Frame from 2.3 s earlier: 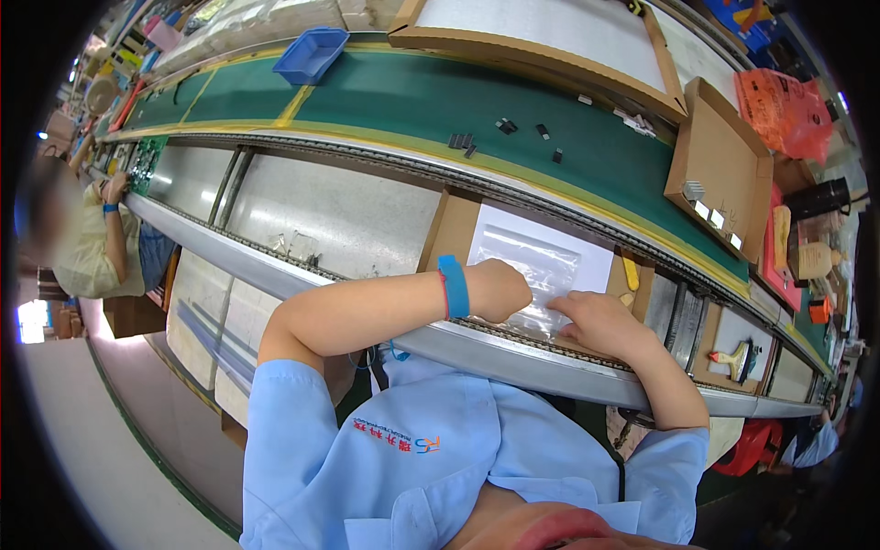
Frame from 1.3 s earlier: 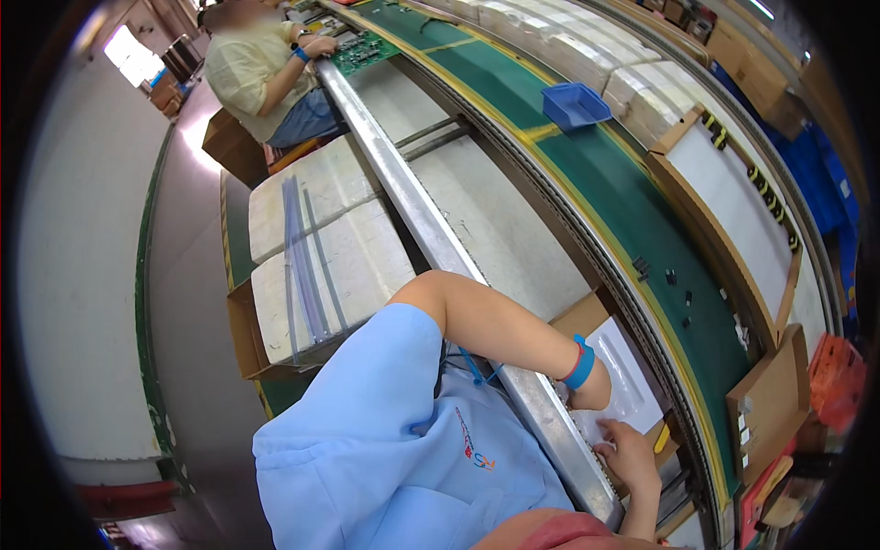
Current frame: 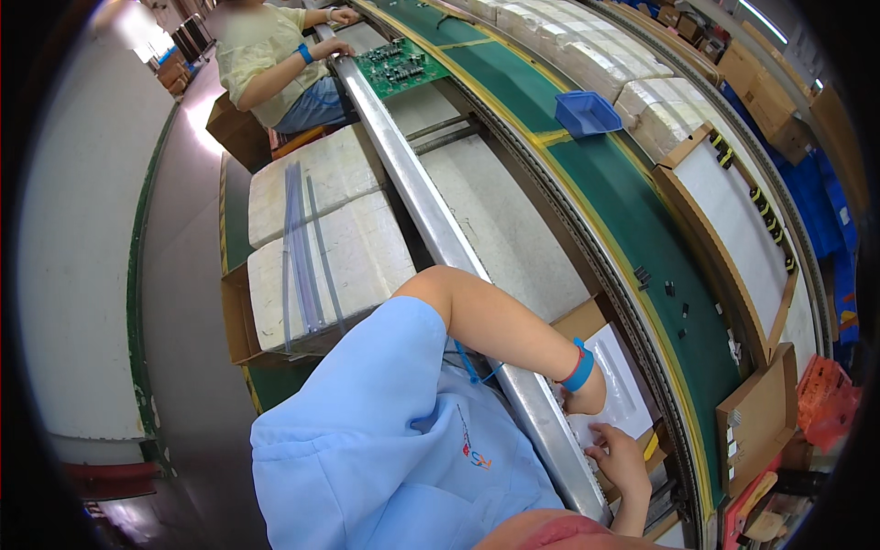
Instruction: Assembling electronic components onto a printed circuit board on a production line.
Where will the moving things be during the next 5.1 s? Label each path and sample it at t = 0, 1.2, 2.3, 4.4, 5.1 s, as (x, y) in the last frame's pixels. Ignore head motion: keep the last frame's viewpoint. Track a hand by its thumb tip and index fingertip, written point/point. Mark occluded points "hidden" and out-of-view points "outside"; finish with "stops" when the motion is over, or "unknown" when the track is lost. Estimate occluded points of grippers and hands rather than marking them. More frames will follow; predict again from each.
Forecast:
green printed circuit board: (399, 67) (471, 138) (540, 296) (607, 386) (607, 386)
left hand: (558, 407)/(564, 402) (513, 99)/(518, 85) (469, 226)/(486, 191) (614, 335)/(637, 329) (635, 323)/(654, 320)
right hand: (586, 452)/(592, 429) (595, 451)/(603, 431) (764, 242)/(776, 225) (754, 324)/(754, 320) (656, 429)/(669, 408)

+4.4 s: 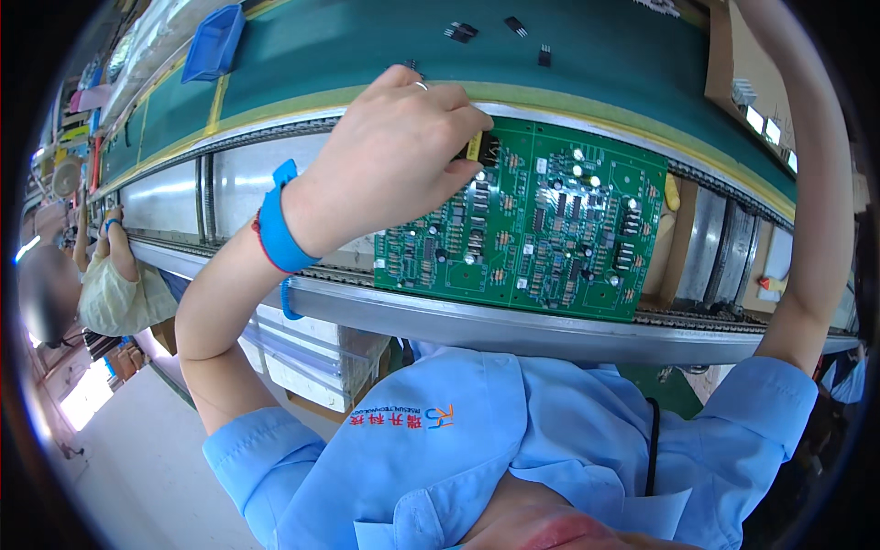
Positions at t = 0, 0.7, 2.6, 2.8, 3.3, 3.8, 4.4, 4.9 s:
yellow and black transformer: hidden hidden hidden (464, 286) (480, 274) (467, 282) stops
yellow and black transformer: hidden hidden (671, 195) (665, 233) (647, 303) (601, 300) stops
left hand: (461, 165)/(480, 126) (456, 134)/(475, 101) (272, 0)/outside (426, 300)/(468, 269) (460, 287)/(485, 263) (260, 228)/(247, 198) (436, 47)/(431, 27) outside
right hand: outside (647, 197)/(640, 158) (665, 211)/(663, 186) (659, 247)/(654, 228) (650, 312)/(640, 295) (603, 308)/(603, 281) (668, 51)/(665, 16) (640, 60)/(636, 47)

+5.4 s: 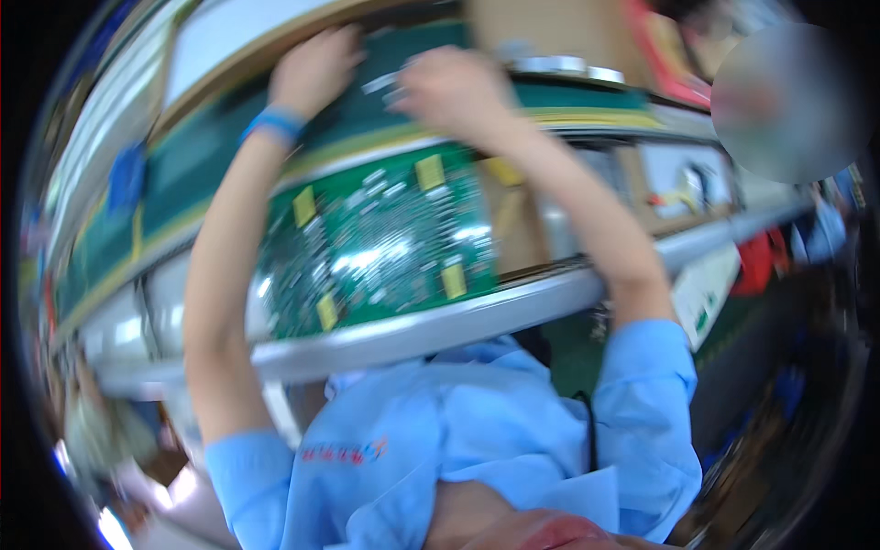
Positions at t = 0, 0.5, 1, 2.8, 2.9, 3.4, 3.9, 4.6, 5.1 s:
small white connector: hidden hidden (308, 125) (349, 212) stops
left hand: (361, 52)/(358, 37) (340, 62)/(334, 57) (296, 129)/(309, 116) (349, 220)/(341, 207) (350, 221)/(341, 208) (349, 220)/(340, 203) (359, 121)/(355, 112) (430, 69)/(417, 56) (378, 160)/(374, 145)
right hand: (414, 101)/(419, 89) (373, 91)/(377, 82) (372, 91)/(369, 87) (479, 175)/(471, 167) (480, 183)/(477, 174) (442, 119)/(444, 113) (400, 82)/(413, 72) (504, 246)/(490, 235) (500, 246)/(496, 232)

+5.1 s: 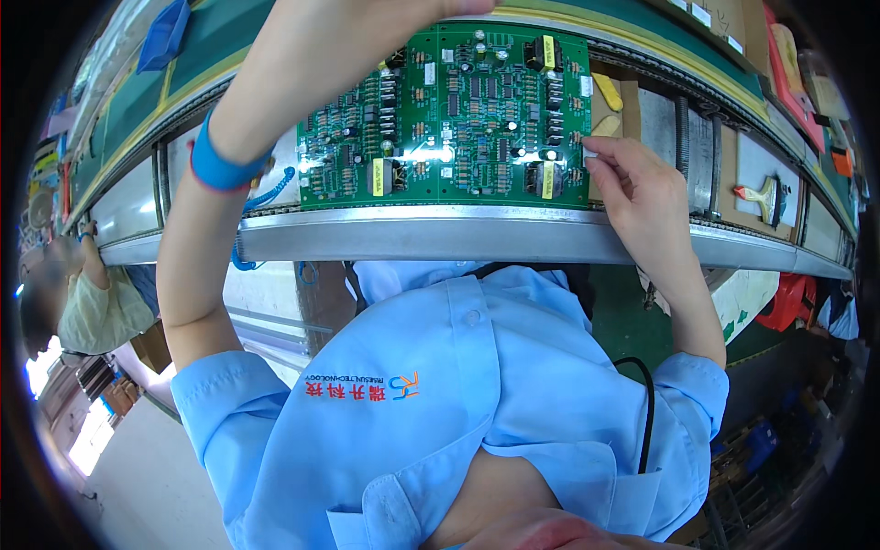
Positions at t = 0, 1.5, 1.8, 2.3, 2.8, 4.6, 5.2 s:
silver finned heat sink: outside outside outside outside outside (646, 26) (501, 22)
small black transistor: hidden outside outside outside (428, 1) hidden hidden
left hand: (494, 8)/outside (328, 0)/outside outside outside (406, 2)/outside outside outside
right hand: (596, 164)/(593, 146) (678, 53)/(676, 34) (685, 16)/(681, 3) outside outside (677, 31)/(639, 6) (519, 28)/(493, 2)

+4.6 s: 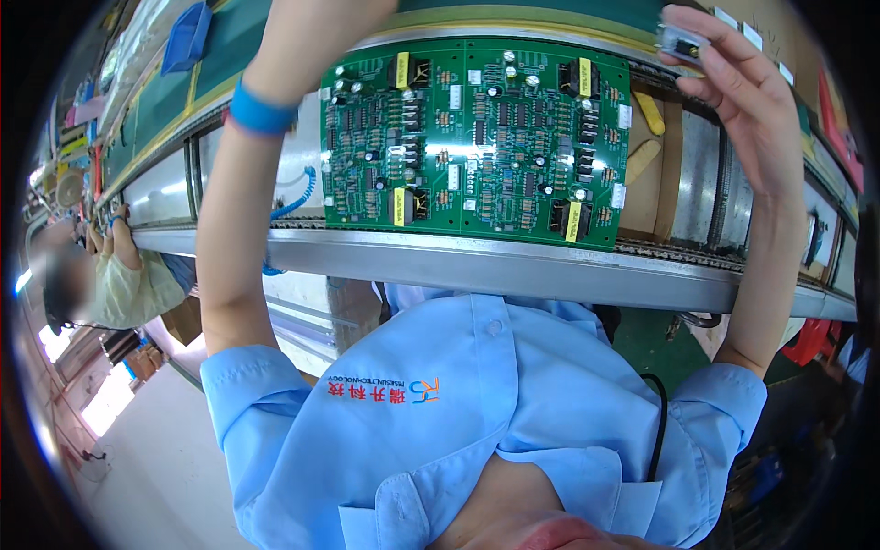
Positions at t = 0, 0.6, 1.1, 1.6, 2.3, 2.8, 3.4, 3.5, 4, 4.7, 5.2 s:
green printed circuit board: (467, 142) (467, 142) (467, 142) (467, 142) (467, 142) (467, 142) (467, 142) (467, 142) (559, 144) stops
silver finned heat sink: (681, 44) (519, 39) (530, 49) (554, 51) stops
silver finned heat sink: (712, 10) (712, 10) (712, 10) (712, 10) (712, 10) (712, 10) (712, 10) (722, 22) outside outside (445, 19)
small black transistor: hidden hidden hidden (321, 99) (338, 95) hidden hidden hidden hidden hidden hidden
left hand: outside outside outside (307, 105)/(302, 99) (326, 99)/(328, 95) (290, 105)/(279, 111) (349, 118)/(331, 132) (363, 116)/(343, 129) (405, 113)/(377, 121) (363, 79)/(354, 83) (323, 73)/(317, 78)
right hand: (715, 50)/(673, 18) (539, 45)/(510, 15) (540, 58)/(508, 21) (576, 105)/(552, 76) (797, 210)/(779, 105) unknown

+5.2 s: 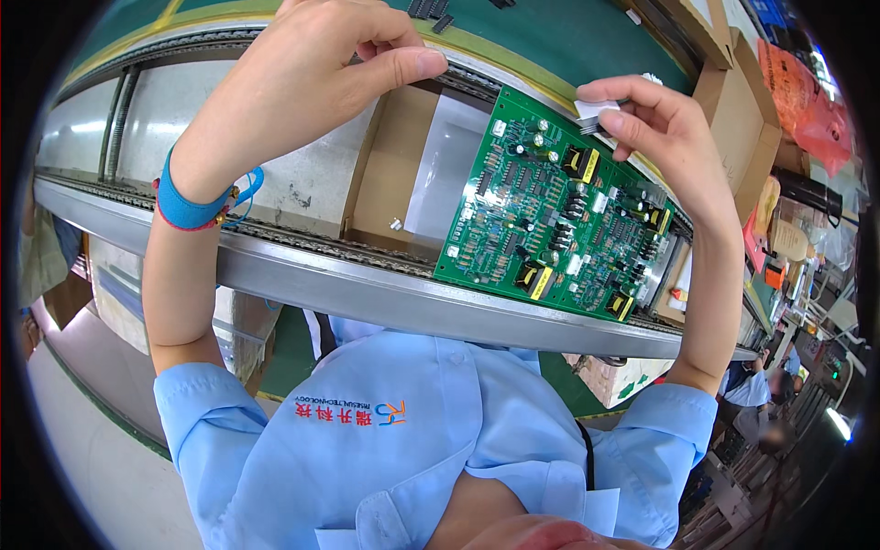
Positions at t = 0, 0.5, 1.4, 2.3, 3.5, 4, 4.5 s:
green printed circuit board: (577, 220) (577, 220) (577, 220) (577, 220) (576, 222) (575, 238) (569, 239)
silver finned heat sink: (595, 113) (561, 124) (561, 126) (569, 132) stops
small black transistor: hidden hidden hidden (454, 19) hidden (606, 285) (606, 295)
left hand: (430, 66)/(397, 60) (425, 70)/(396, 75) (424, 71)/(393, 74) (388, 0)/(358, 19) (446, 226)/(439, 198) (441, 235)/(453, 210) (332, 195)/(350, 172)
right hand: (600, 117)/(582, 99) (577, 138)/(572, 85) (577, 139)/(571, 88) (462, 29)/(490, 16) (594, 64)/(601, 72) (609, 290)/(614, 291) (608, 305)/(610, 309)

